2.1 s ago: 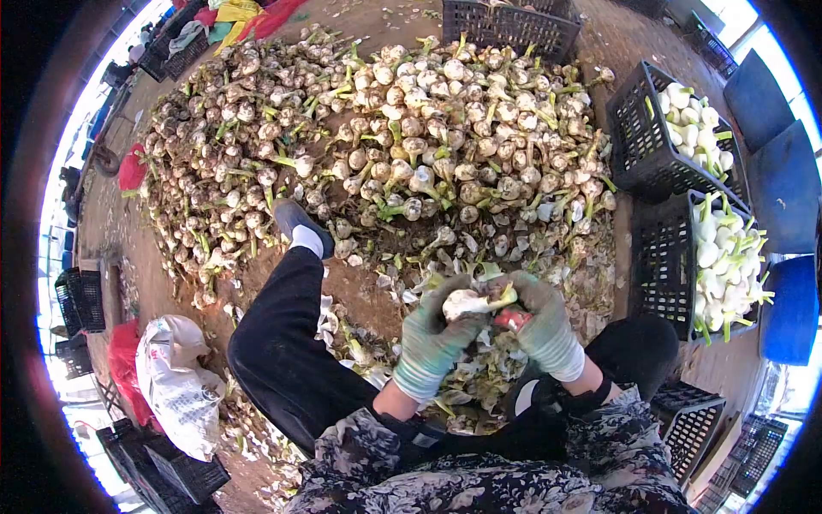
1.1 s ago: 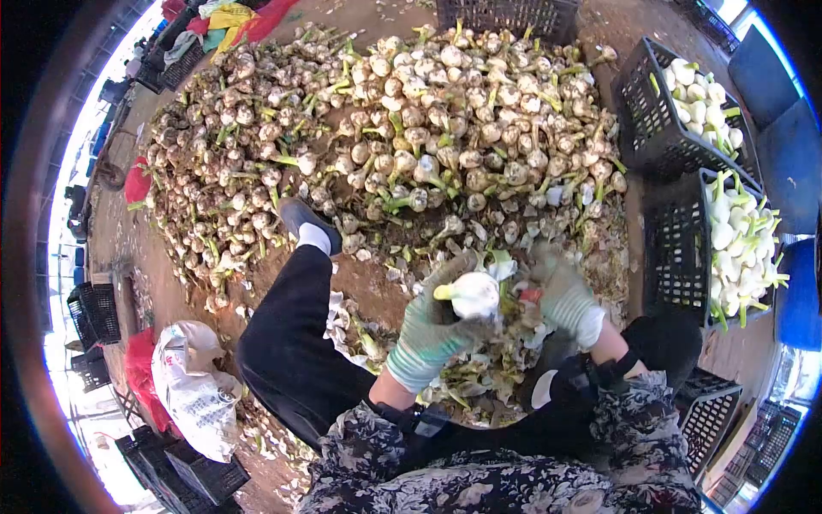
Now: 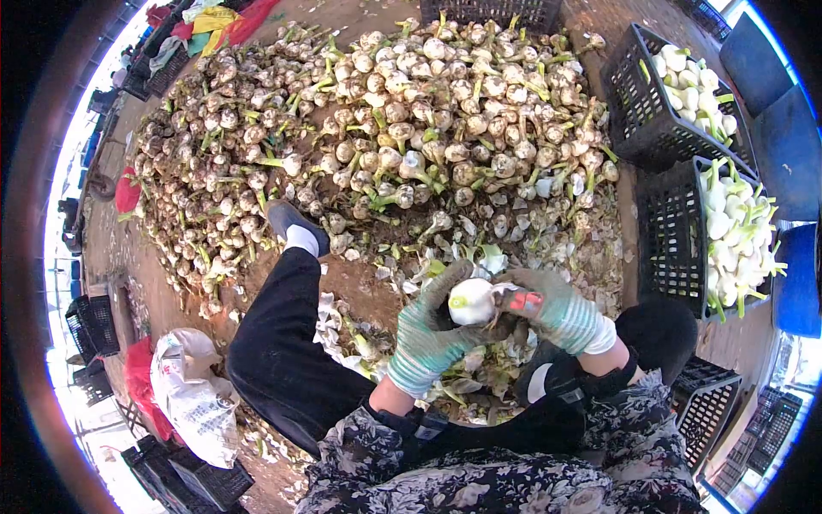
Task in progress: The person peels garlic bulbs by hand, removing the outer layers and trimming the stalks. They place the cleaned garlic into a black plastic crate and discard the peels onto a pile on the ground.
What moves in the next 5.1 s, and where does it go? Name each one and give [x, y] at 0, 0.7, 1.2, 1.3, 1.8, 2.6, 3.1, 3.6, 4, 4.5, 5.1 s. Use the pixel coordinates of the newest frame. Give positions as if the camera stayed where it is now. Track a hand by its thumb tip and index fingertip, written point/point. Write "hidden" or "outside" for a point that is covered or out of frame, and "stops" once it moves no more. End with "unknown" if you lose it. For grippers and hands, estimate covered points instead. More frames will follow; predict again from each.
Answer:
white garlic bulb with short stalk: [471, 301] [474, 301] [473, 304] [475, 301] [475, 313] [409, 314] [476, 304] hidden hidden hidden hidden
small red-handled knife: [521, 302] [517, 308] [512, 308] [530, 280] [524, 291] [505, 298] [500, 353] [570, 255] [602, 198] [409, 248] [457, 224]
left hand: [492, 327]/[466, 268] [491, 327]/[467, 269] [489, 332]/[467, 272] [488, 333]/[470, 271] [474, 344]/[478, 276] [399, 286]/[413, 249] [455, 276]/[464, 264] [331, 216]/[298, 204] [320, 196]/[304, 184] [330, 191]/[307, 201] [460, 169]/[452, 167]
right hand: [499, 305]/[496, 285] [507, 294]/[510, 274] [513, 292]/[514, 276] [520, 281]/[525, 262] [507, 294]/[506, 277] [497, 295]/[499, 267] [481, 341]/[496, 271] [747, 223]/[763, 204] [595, 197]/[593, 166] [407, 243]/[410, 209] [500, 174]/[493, 178]

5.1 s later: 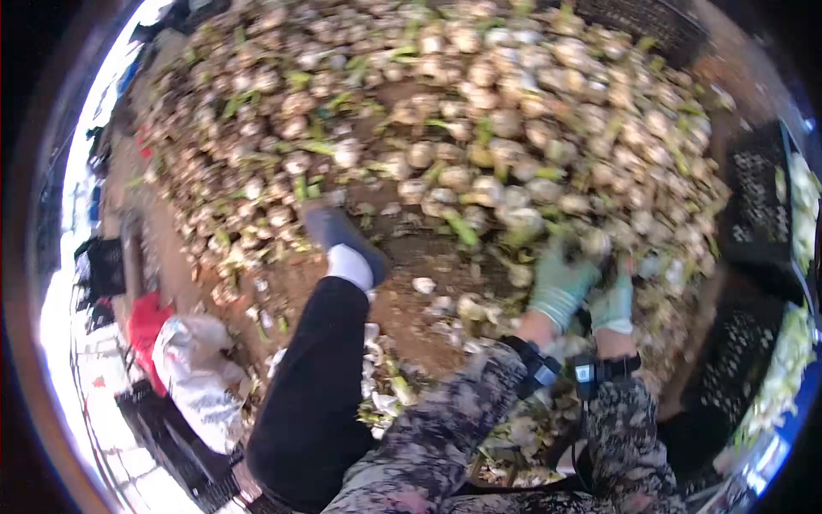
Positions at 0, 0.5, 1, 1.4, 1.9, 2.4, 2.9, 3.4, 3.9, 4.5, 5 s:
small red-handled knife: [557, 311] [616, 305] [510, 334] [592, 478] [640, 510] [616, 503] [621, 506] [614, 505] [604, 501] outside [616, 478]
garlic bulb with long green stalk: hidden hidden hidden [600, 443] [581, 503] outside outside outside [584, 496] outside outside
left hand: [589, 254]/[575, 241] [433, 289]/[429, 287] [425, 320]/[434, 326] [596, 446]/[607, 431] outside/[576, 485] outside outside outside [580, 512]/[582, 478] outside/[573, 496] outside/[567, 490]
right hand: [618, 255]/[603, 249] [609, 305]/[616, 286] [506, 340]/[519, 296] [591, 459]/[633, 437] outside/[666, 468] [608, 511]/[615, 474] outside/[628, 475] [607, 510]/[630, 474] [592, 504]/[608, 483] outside/[612, 498] [593, 493]/[601, 462]

